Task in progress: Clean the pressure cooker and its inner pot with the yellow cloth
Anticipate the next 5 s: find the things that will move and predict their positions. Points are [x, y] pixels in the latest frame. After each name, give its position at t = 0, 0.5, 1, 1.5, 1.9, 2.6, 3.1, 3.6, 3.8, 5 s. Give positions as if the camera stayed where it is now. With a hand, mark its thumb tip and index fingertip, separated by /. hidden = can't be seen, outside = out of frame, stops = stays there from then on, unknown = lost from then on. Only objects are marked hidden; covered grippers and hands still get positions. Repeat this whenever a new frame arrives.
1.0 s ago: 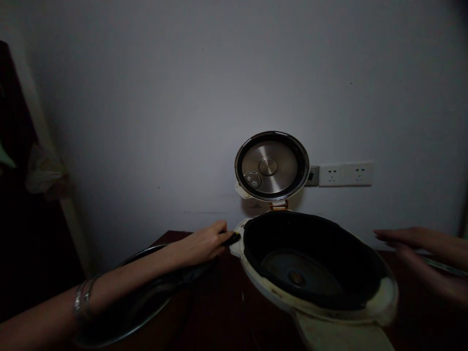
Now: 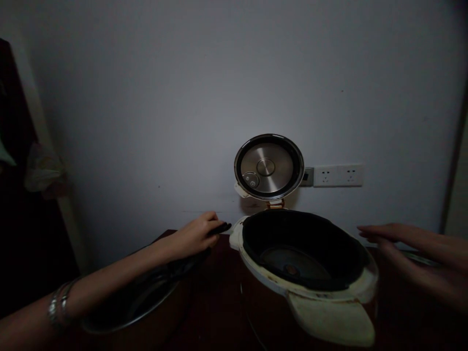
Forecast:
yellow and dark gray cloth: [195, 259] [261, 236] [252, 247] [271, 296] [289, 254] [299, 266] [313, 294] [410, 302] [419, 311] [367, 296]
left hand: [216, 238]/[229, 233] [265, 206]/[259, 191] [220, 218]/[220, 210] [234, 235]/[234, 242] [235, 242]/[235, 247] [233, 243]/[236, 247] [234, 241]/[236, 246] [235, 239]/[238, 243] [236, 238]/[238, 245] outside/[317, 332]
right hand: [377, 244]/[365, 235] [258, 223]/[255, 184] [256, 253]/[247, 244] [289, 300]/[287, 316] [244, 264]/[238, 269] [247, 266]/[242, 268] [291, 300]/[277, 295] [406, 299]/[374, 286] [403, 285]/[383, 279] [405, 320]/[359, 289]

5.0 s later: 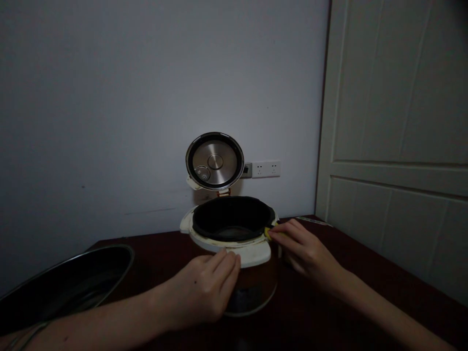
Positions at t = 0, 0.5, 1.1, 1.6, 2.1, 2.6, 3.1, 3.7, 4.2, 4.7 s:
yellow and dark gray cloth: [272, 236] [279, 228] [277, 227] [279, 223] [277, 229] [295, 244] [239, 260] [253, 242] [259, 239] [267, 247]
left hand: [233, 276]/[241, 263] [232, 279]/[244, 265] [228, 282]/[246, 269] [227, 280]/[244, 267] [229, 281]/[244, 267] [222, 267]/[231, 256] [197, 249]/[205, 243] [204, 244]/[202, 245] stops
right hand: [287, 242]/[268, 233] [294, 239]/[273, 228] [292, 248]/[274, 228] [297, 244]/[275, 225] [294, 247]/[273, 230] [295, 237]/[273, 225] [238, 268]/[216, 256] [244, 267]/[223, 259] [236, 274]/[219, 267] [268, 285]/[244, 277]

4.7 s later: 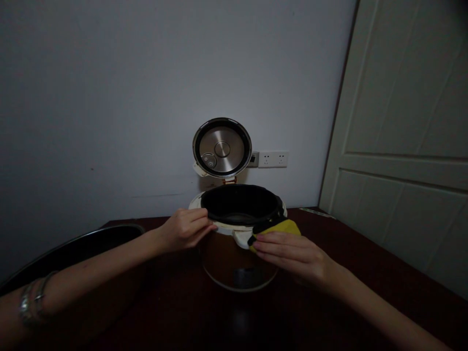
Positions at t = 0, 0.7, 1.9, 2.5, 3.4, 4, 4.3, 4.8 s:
yellow and dark gray cloth: [276, 231] [272, 231] [233, 276] [267, 275] [269, 264] [301, 330] [297, 334] [305, 329]
left hand: [212, 226]/[211, 229] [212, 226]/[212, 229] [194, 202]/[190, 218] [195, 202]/[193, 215] [208, 180]/[204, 195] outside/[303, 300] [301, 348]/[303, 314] [297, 343]/[290, 300]
right hand: [275, 265]/[253, 256] [272, 250]/[251, 249] [194, 286]/[191, 279] [248, 316]/[227, 307] [267, 292]/[247, 286] [294, 288]/[281, 266] [298, 310]/[281, 272] [299, 297]/[286, 260]

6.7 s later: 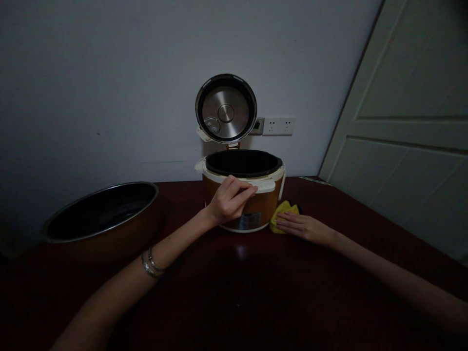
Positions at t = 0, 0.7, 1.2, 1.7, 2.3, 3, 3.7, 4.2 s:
yellow and dark gray cloth: [284, 215] [204, 216] [233, 218] [208, 198] [211, 184] [240, 205] [285, 184] [276, 217]
left hand: [249, 196]/[260, 190] [249, 199]/[257, 190] [235, 186]/[246, 183] [205, 165]/[204, 176] [200, 164]/[201, 172] stops
right hand: [292, 229]/[277, 226] [197, 222]/[193, 222] [216, 240]/[205, 230] [199, 219]/[194, 207] [193, 208]/[194, 190] [245, 218]/[230, 217] [286, 189]/[287, 175] [272, 210]/[268, 210]

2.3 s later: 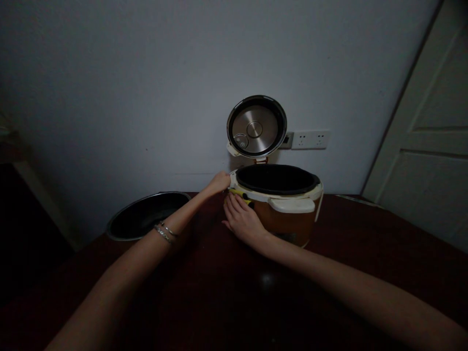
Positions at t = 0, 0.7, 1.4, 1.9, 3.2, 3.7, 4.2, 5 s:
yellow and dark gray cloth: [241, 198] [273, 222] [324, 203] [313, 239] hidden hidden hidden hidden
left hand: [230, 177]/[231, 185] [230, 177]/[230, 187] [230, 176]/[231, 186] [231, 176]/[231, 186] [229, 175]/[225, 181] [221, 143]/[216, 144] [232, 144]/[231, 145] [234, 142]/[234, 138]
right hand: [224, 220]/[225, 202] [279, 237]/[263, 234] [326, 209]/[327, 193] [309, 231]/[303, 231] unknown

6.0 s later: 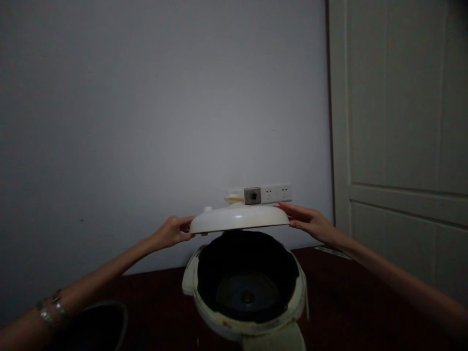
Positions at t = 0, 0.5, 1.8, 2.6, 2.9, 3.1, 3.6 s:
white pressure cooker lid with steel underside: [239, 217] [242, 229] [243, 230] [247, 263] [248, 274] stops
left hand: [191, 236]/[201, 225] [193, 239]/[202, 221] [189, 241]/[201, 218] [172, 226]/[182, 213] [174, 225]/[182, 211] [174, 225]/[183, 212] [178, 224]/[187, 213]
right hand: [288, 224]/[277, 205] [292, 234]/[277, 211] [233, 205]/[233, 208] [238, 234]/[234, 222] [239, 241]/[234, 228] stops

